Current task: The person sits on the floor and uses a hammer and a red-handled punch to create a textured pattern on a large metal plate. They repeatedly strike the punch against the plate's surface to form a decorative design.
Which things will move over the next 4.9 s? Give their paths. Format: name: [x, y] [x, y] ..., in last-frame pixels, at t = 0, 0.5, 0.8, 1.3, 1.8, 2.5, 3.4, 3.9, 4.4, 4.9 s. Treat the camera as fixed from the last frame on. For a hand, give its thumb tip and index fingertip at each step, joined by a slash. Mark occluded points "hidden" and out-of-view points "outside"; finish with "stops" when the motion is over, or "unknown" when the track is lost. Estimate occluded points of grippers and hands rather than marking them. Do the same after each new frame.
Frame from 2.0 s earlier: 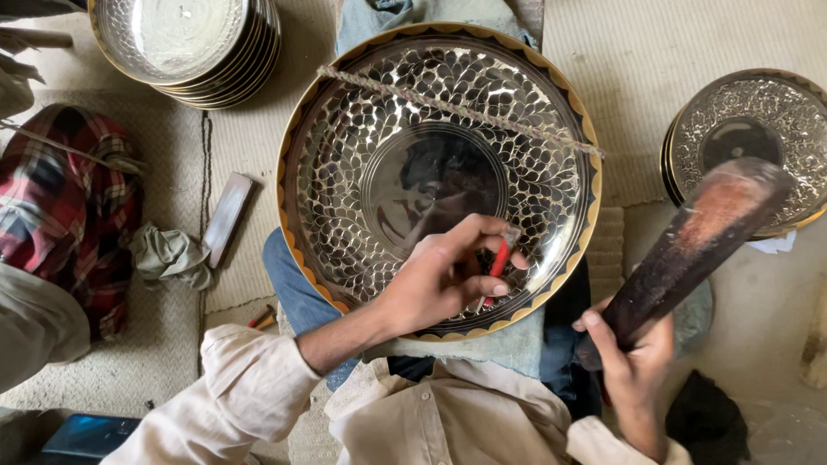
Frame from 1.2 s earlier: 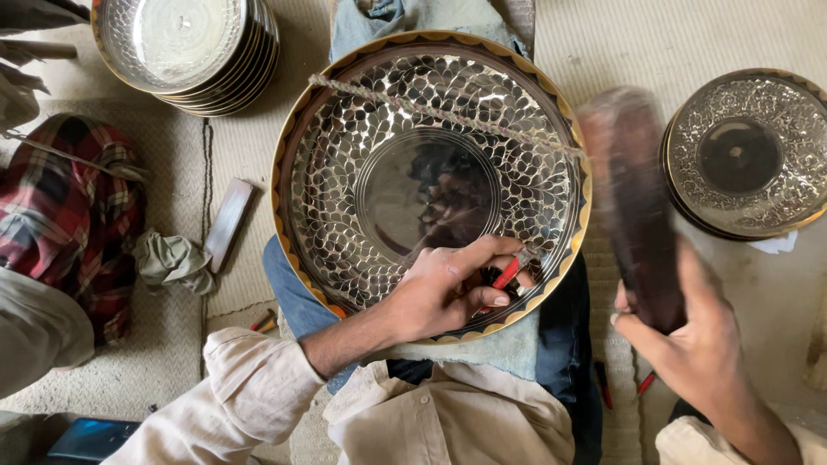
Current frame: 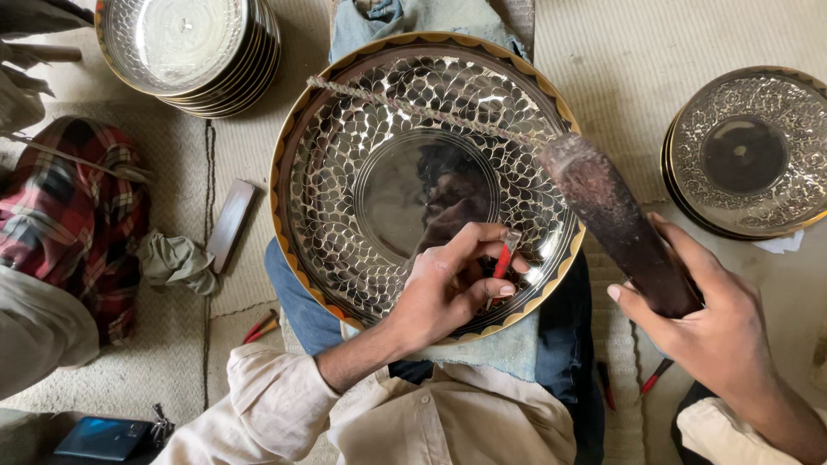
dark wooden mallet stick: [623, 232] [662, 180] [617, 181] [577, 215] [577, 223] [609, 200] [613, 203] [611, 212] [585, 237] [711, 156]
right hand: [620, 291]/[655, 221] [646, 265]/[702, 157] [643, 269]/[644, 152] [641, 278]/[602, 179] [644, 281]/[612, 197] [642, 277]/[647, 165] [637, 278]/[638, 172] [643, 287]/[643, 186] [651, 294]/[628, 211] [660, 263]/[720, 155]

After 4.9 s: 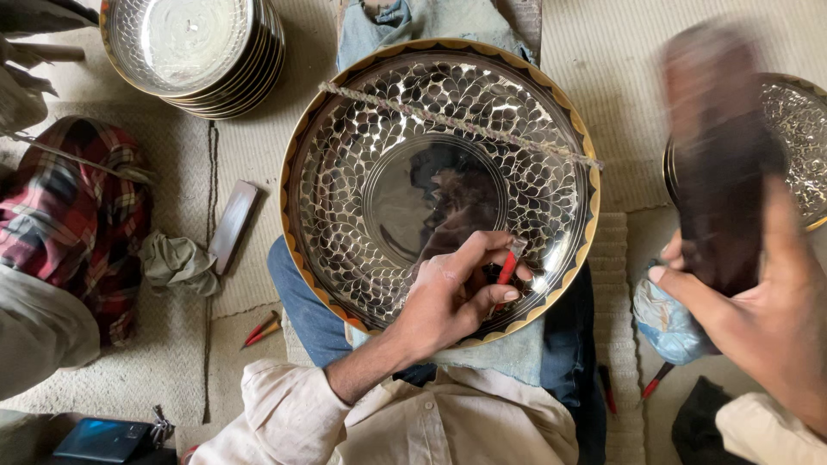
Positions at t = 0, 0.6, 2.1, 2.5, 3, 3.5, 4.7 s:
dark wooden mallet stick: [718, 168] [580, 244] [638, 214] [611, 239] [711, 253] [696, 157] [662, 281]
red-handled metal punch: [508, 269] [508, 272] [509, 278] [483, 261] [410, 300] [409, 288] [451, 273]
left hand: [506, 292]/[508, 247] [507, 291]/[517, 239] [502, 297]/[516, 253] [490, 270]/[493, 234] [429, 308]/[409, 277] [413, 290]/[408, 277] [447, 295]/[461, 248]
right hand: [666, 274]/[727, 167] [671, 302]/[622, 227] [638, 307]/[658, 181] [641, 304]/[652, 214] [602, 281]/[642, 249] [603, 239]/[641, 224] [580, 309]/[605, 301]

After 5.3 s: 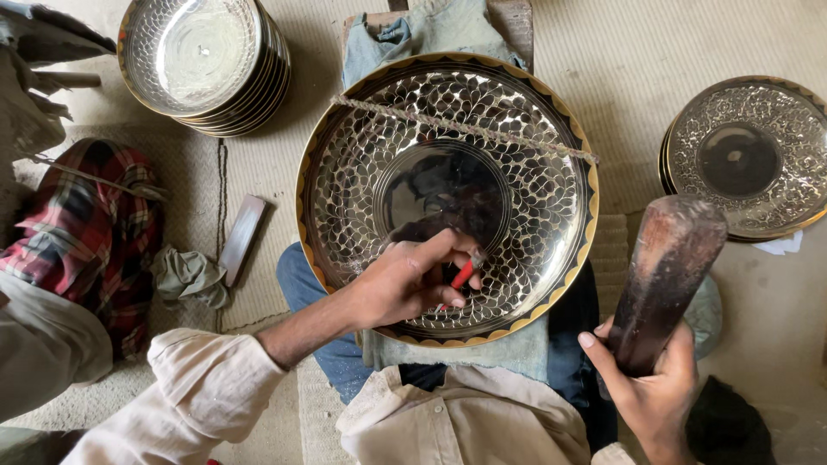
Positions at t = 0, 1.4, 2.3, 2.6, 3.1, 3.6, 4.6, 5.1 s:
dark wooden mallet stick: [659, 291] [561, 285] [576, 286] [584, 284] [577, 296] [550, 309] [558, 300] [605, 297]
red-handled metal punch: [464, 274] [471, 286] stops
left hand: [456, 295]/[472, 254] [456, 301]/[490, 265] [457, 301]/[493, 267] [460, 302]/[493, 267] [455, 304]/[496, 274] [456, 308]/[486, 281] [463, 305]/[495, 271] [456, 302]/[495, 279]
right hand: [589, 338]/[630, 314] [575, 346]/[594, 275] [576, 347]/[604, 273] [579, 350]/[612, 274] [581, 353]/[605, 283] [578, 359]/[605, 298] [570, 354]/[609, 290] [572, 360]/[612, 290]

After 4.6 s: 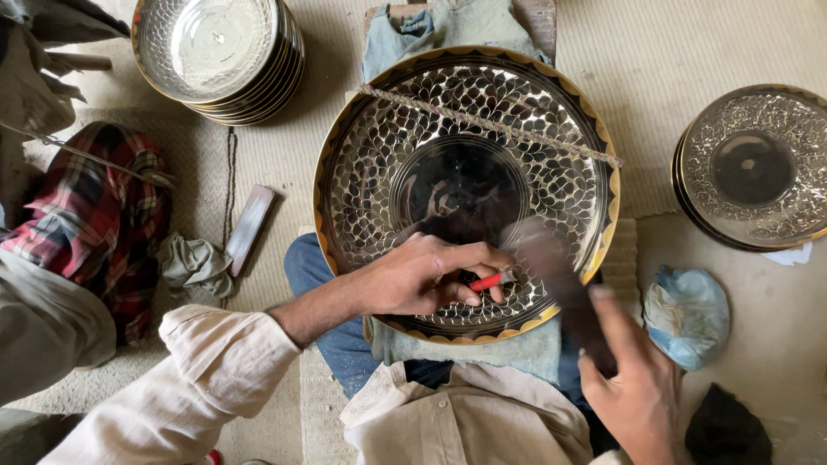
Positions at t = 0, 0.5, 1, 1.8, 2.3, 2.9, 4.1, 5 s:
dark wooden mallet stick: [569, 297] [617, 295] [557, 301] [560, 300] [635, 288] [638, 290] [679, 309] [607, 309]
left hand: [475, 299]/[510, 265] [468, 295]/[509, 273] [467, 300]/[507, 282] [465, 301]/[509, 280] [463, 301]/[512, 274] [452, 300]/[510, 279] [471, 308]/[497, 263] [459, 307]/[507, 274]
right hand: [579, 351]/[621, 288] [580, 358]/[624, 288] [583, 354]/[617, 291] [584, 347]/[603, 288] [582, 351]/[620, 295] [580, 355]/[613, 298] [604, 355]/[654, 328] [570, 380]/[618, 307]

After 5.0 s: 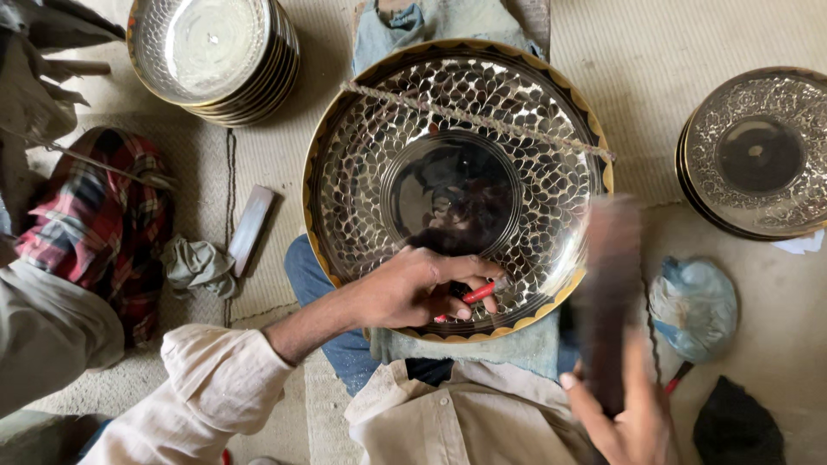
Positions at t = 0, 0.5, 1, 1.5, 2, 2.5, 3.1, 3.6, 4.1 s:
dark wooden mallet stick: [609, 307] [543, 313] [547, 307] [570, 302] [564, 312] [569, 310] [617, 279] [549, 309] [669, 335]
red-handled metal punch: [478, 294] [478, 299] [476, 300] [475, 300] [471, 287] [474, 289] [476, 287] [477, 295] [477, 274]
left hand: [456, 308]/[503, 274] [468, 314]/[506, 276] [467, 315]/[513, 279] [470, 315]/[509, 279] [464, 302]/[496, 268] [459, 304]/[493, 270] [463, 304]/[500, 267] [443, 314]/[492, 282] [477, 297]/[492, 252]
right hand: [570, 381]/[619, 305] [565, 373]/[594, 316] [559, 379]/[581, 312] [560, 376]/[585, 300] [559, 388]/[597, 311] [585, 378]/[619, 300] [590, 379]/[610, 286] [589, 374]/[610, 299] [577, 347]/[608, 329]

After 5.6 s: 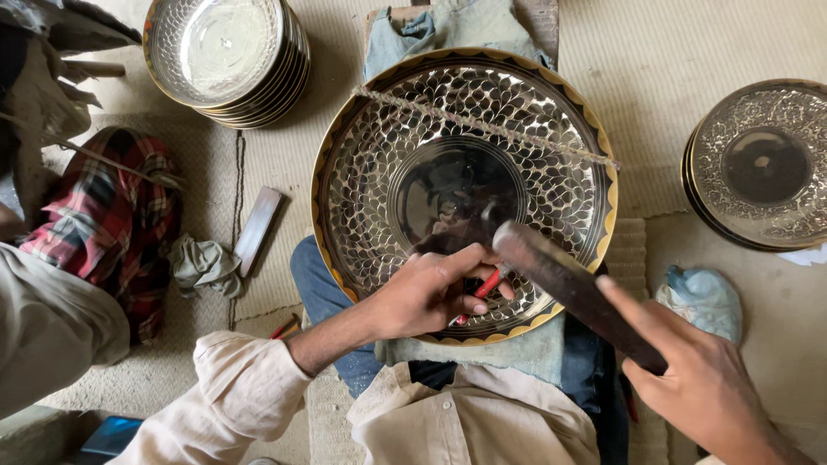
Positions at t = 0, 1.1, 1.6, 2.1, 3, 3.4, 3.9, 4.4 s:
dark wooden mallet stick: [579, 297] [605, 284] [675, 268] [653, 325] [684, 177] [565, 232] [584, 224] [550, 260]
red-handled metal punch: [487, 287] [486, 292] [486, 284] [466, 253] [460, 262] stops
left hand: [481, 304]/[507, 265] [478, 310]/[502, 274] [480, 305]/[499, 267] [464, 273]/[469, 233] [458, 282]/[458, 246] [461, 281]/[465, 244] [465, 283]/[470, 244] [463, 283]/[471, 253]
right hand: [628, 360]/[626, 274] [624, 363]/[630, 275] [632, 342]/[663, 267] [578, 336]/[616, 316] [612, 297]/[657, 213] [610, 309]/[606, 218] [609, 310]/[594, 216] [618, 315]/[606, 228]

